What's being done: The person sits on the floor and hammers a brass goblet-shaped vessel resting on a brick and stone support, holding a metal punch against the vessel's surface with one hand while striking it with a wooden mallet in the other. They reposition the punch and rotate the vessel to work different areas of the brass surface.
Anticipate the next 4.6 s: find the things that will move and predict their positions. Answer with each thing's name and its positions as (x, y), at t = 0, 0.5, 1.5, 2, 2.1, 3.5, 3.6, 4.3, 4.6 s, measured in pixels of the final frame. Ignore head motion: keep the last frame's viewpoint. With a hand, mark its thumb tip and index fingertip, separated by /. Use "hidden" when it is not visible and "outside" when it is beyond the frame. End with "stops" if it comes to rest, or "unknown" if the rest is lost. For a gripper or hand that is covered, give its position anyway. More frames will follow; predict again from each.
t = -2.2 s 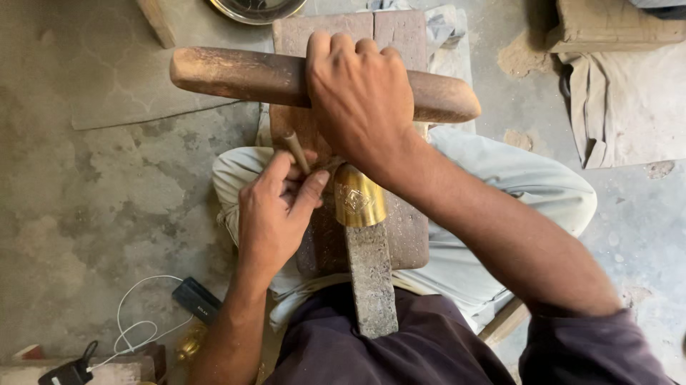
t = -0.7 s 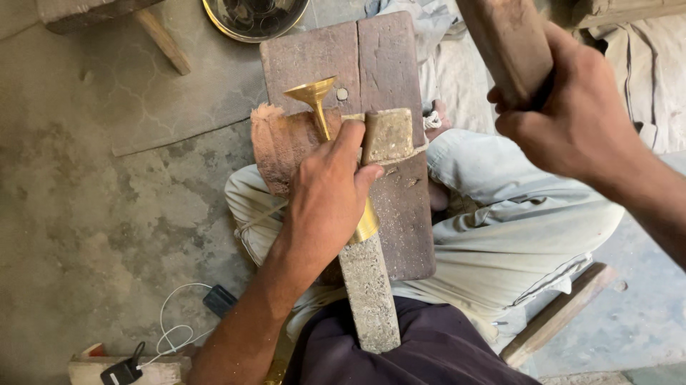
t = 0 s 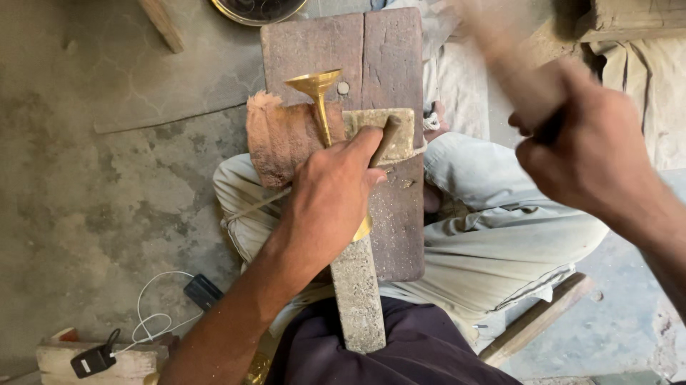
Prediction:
wooden mallet stick: (520, 70) (508, 130) (520, 130) (540, 129) (515, 170) (553, 226) (495, 226) (537, 171) (511, 160)
metal punch: (383, 144) (381, 151) (390, 154) (393, 163) (400, 165) (410, 197) (411, 200) (398, 187) (370, 191)
left hand: (387, 175)/(378, 145) (386, 177)/(371, 157) (389, 185)/(379, 158) (391, 193)/(382, 162) (394, 197)/(383, 170) (391, 215)/(392, 197) (385, 206)/(391, 200) (385, 206)/(397, 182) (379, 211)/(367, 187)
right hand: (524, 130)/(520, 90) (533, 149)/(527, 108) (529, 170)/(525, 137) (519, 193)/(517, 159) (531, 197)/(521, 168) (496, 254)/(516, 229) (495, 256)/(513, 230) (537, 195)/(545, 164) (554, 180)/(551, 141)

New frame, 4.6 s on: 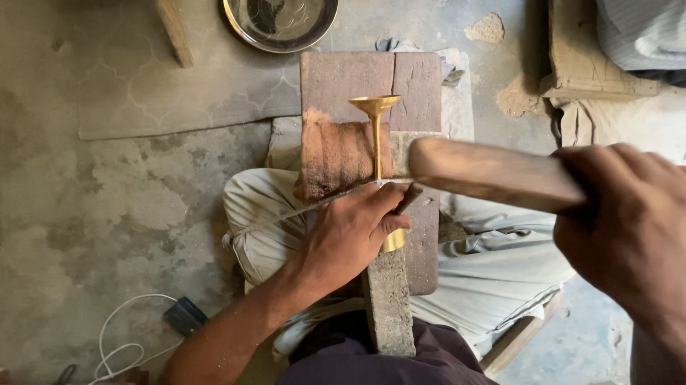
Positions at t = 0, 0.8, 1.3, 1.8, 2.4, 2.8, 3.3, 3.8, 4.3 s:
wooden mallet stick: (525, 182) (605, 216) (592, 244) (550, 247) (482, 209) (521, 192) (407, 178) (492, 186) (587, 235)
metal punch: (404, 204) (444, 216) (447, 228) (434, 235) (404, 241) (387, 244) (353, 226) (393, 199) (430, 217)
thin white rope: (338, 197) (338, 197) (338, 197) (346, 196) (354, 195) (353, 248) (366, 245) (431, 201) (431, 201)
left hand: (412, 223)/(400, 201) (417, 215)/(444, 208) (413, 219)/(441, 223) (408, 222)/(438, 231) (352, 214)/(343, 190) (375, 257)/(373, 241) (359, 245)/(348, 230) (405, 226)/(396, 196) (421, 231)/(443, 200)
right hand: (561, 199)/(561, 167) (548, 247)/(567, 222) (557, 243)/(571, 234) (558, 242)/(583, 231) (460, 243)/(479, 222) (471, 236)/(487, 209) (381, 216)/(405, 189) (455, 221)/(467, 204) (530, 266)/(565, 238)

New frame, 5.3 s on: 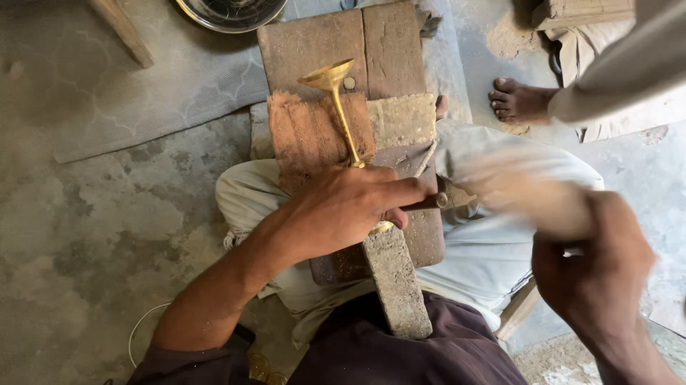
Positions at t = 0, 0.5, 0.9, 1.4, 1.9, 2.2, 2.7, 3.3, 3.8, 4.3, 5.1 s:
wooden mallet stick: (552, 205) (549, 212) (611, 204) (556, 211) (498, 219) (498, 218) (548, 114) (322, 65) (323, 42) (360, 27) (390, 67)
metal punch: (420, 202) (411, 212) (405, 214) (389, 215) (363, 195) (348, 184) (324, 166) (325, 170) (322, 169) (329, 166) (326, 177)
left hand: (396, 203)/(432, 192) (390, 211)/(426, 203) (387, 215)/(420, 203) (378, 217)/(401, 202) (378, 222)/(382, 216) (363, 217)/(361, 203) (343, 166)/(322, 157) (350, 170)/(325, 160) (350, 170)/(325, 168) (359, 169)/(339, 178) (354, 184)/(334, 182)
right hand: (543, 222)/(569, 191) (544, 223)/(568, 198) (543, 226)/(567, 195) (543, 218)/(577, 189) (546, 224)/(545, 178) (542, 228)/(524, 188) (573, 146)/(581, 93) (366, 29)/(339, 11) (421, 21)/(356, 16) (426, 18)/(388, 8) (460, 64)/(427, 14)

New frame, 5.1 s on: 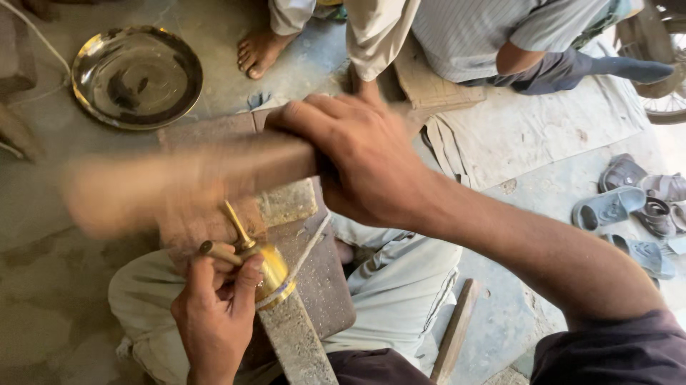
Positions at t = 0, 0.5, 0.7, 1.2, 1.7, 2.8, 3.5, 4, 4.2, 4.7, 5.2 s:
wooden mallet stick: (257, 163) (346, 159) (343, 140) (307, 143) (284, 122) (457, 197) (347, 171) (255, 165) (299, 171) (432, 152) (283, 179)
metal punch: (228, 257) (250, 257) (198, 251) (228, 245) (239, 236) (280, 224) (273, 237) (236, 246) (254, 241) (285, 231) (242, 252)
left hand: (256, 260)/(238, 260) (270, 258)/(253, 265) (227, 249)/(203, 242) (251, 241)/(228, 240) (265, 243)/(247, 241) (292, 251)/(273, 218) (287, 253)/(267, 243) (257, 248)/(242, 253) (272, 250)/(257, 246) (295, 252)/(283, 226) (263, 256)/(251, 251)
right hand: (315, 155)/(276, 126) (345, 149)/(325, 141) (377, 144)/(348, 113) (348, 140)/(309, 109) (325, 133)/(287, 114) (435, 209)/(449, 189) (379, 169)/(359, 142) (282, 147)/(249, 134) (325, 149)/(293, 136) (438, 179)/(428, 156) (320, 163)/(288, 139)

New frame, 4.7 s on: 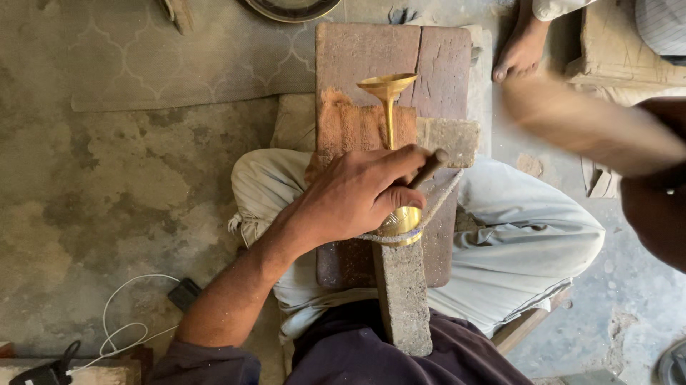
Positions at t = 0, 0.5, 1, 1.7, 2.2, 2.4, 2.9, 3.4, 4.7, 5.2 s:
wooden mallet stick: (622, 137) (465, 118) (425, 91) (479, 59) (536, 110) (553, 151) (632, 197) (574, 170) (552, 101) (651, 156)
metal punch: (423, 175) (373, 182) (360, 182) (361, 176) (397, 175) (425, 179) (447, 196) (381, 177) (403, 175) (445, 187)
left hand: (428, 201)/(421, 169) (394, 194)/(380, 184) (385, 193)/(369, 193) (391, 186)/(371, 189) (414, 197)/(395, 178) (427, 202)/(422, 174) (418, 202)/(447, 190) (406, 192)/(383, 182) (420, 197)/(399, 176) (437, 211)/(441, 182)
right hand: (611, 172)/(612, 139) (521, 113)/(500, 71) (490, 104)/(449, 80) (534, 86)/(539, 52) (569, 126)/(543, 85) (578, 170)/(578, 133) (560, 217)/(576, 206) (593, 186)/(607, 156) (582, 114)/(570, 76) (593, 185)/(607, 157)

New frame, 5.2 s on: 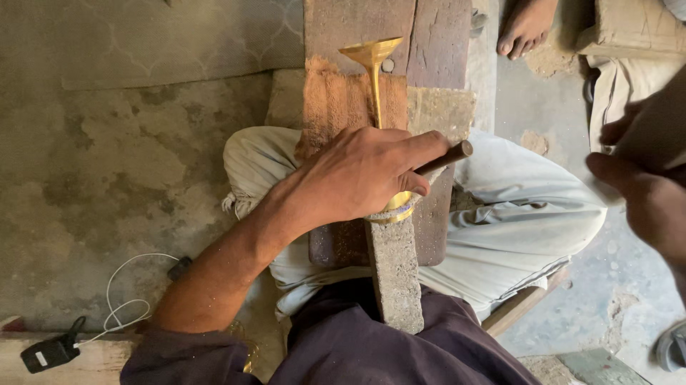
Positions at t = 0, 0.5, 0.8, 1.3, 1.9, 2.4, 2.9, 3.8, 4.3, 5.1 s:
wooden mallet stick: (659, 128) (507, 104) (523, 36) (513, 60) (624, 99) (607, 196) (544, 217) (549, 239) (504, 257) (418, 156)
metal punch: (438, 163) (394, 162) (359, 140) (387, 136) (417, 149) (446, 156) (452, 182) (360, 156) (344, 137) (335, 150)
thin white rope: (390, 214) (390, 214) (390, 214) (390, 214) (390, 214) (390, 214) (390, 214) (390, 214) (370, 153) (367, 167)
left hand: (429, 188)/(434, 158) (408, 179)/(391, 160) (387, 154)/(364, 152) (409, 157)/(383, 139) (421, 178)/(403, 151) (442, 183)/(451, 156) (424, 180)/(455, 175) (365, 180)/(359, 160) (346, 154)/(334, 148) (353, 169)/(346, 151)
right hand: (595, 161)/(612, 131) (532, 106)/(532, 62) (558, 70)/outside (550, 80)/(545, 13) (569, 149)/(588, 111) (550, 226)/(578, 201) (534, 231)/(551, 212) (518, 267)/(544, 247) (462, 275)/(489, 257) (374, 206)/(421, 169)

